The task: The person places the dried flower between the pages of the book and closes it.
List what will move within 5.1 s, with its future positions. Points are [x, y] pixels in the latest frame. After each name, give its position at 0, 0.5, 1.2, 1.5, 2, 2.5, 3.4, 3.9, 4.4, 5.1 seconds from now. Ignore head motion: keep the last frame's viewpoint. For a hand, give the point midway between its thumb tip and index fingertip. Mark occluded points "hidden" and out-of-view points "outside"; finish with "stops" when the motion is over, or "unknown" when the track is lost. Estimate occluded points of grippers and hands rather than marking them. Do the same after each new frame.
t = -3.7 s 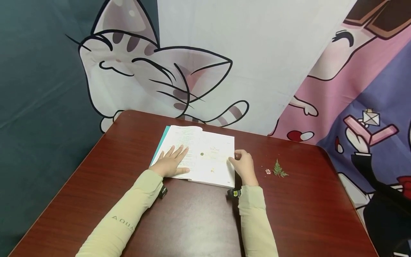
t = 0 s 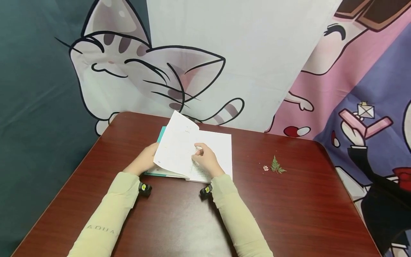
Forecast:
right hand: [193, 150] [193, 151] [193, 151] [193, 151] [198, 151] [220, 151] [254, 159] [266, 167] [266, 170] [265, 171]

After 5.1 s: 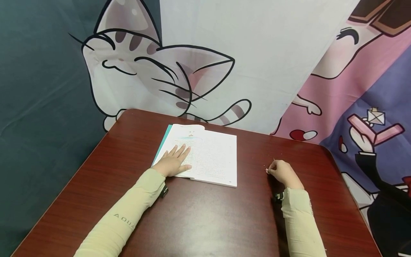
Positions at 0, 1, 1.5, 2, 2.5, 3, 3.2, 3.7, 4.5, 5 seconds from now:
small pink dried flower: [267, 170] [257, 166] [243, 162] [229, 156] [215, 151] [208, 150] stops
right hand: [270, 173] [260, 167] [247, 164] [231, 157] [217, 152] [210, 150] [209, 150] [209, 150] [227, 148] [236, 153]

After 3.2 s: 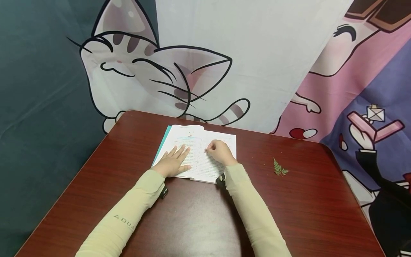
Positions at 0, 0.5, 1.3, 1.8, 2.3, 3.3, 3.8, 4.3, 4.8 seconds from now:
right hand: [209, 150] [208, 150] [226, 148] [236, 153] [235, 154] [233, 143] [207, 145] [198, 147] [196, 149]

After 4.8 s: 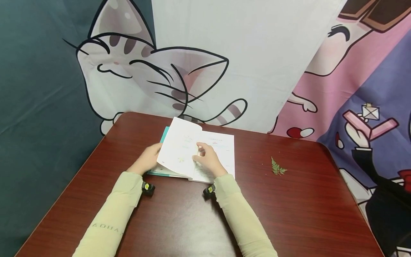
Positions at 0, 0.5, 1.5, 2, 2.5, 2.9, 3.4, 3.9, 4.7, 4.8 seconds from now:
right hand: [194, 150] [194, 150] [194, 151] [204, 153] [231, 147] [253, 147] [277, 154] [282, 166] [280, 171] [280, 171]

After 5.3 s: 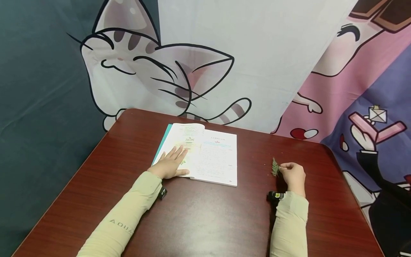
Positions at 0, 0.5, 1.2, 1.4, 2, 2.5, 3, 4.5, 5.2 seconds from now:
green pressed fern leaf: [275, 168] [270, 162] [253, 162] [248, 160] [231, 156] [218, 153] [210, 152] stops
right hand: [281, 168] [275, 161] [257, 156] [252, 155] [235, 151] [221, 148] [211, 149] [213, 155] [206, 160]

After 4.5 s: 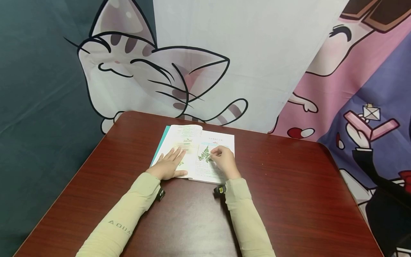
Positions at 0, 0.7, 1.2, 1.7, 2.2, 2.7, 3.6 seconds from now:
paperback book with teal cover: [195, 155] [195, 155] [196, 153] [196, 152] [196, 151] [200, 147] [214, 152]
left hand: [185, 161] [184, 158] [178, 153] [170, 147] [161, 141] [178, 135] [210, 155]
right hand: [211, 155] [203, 161] [188, 170] [189, 168] [192, 166] [191, 160] [229, 142]

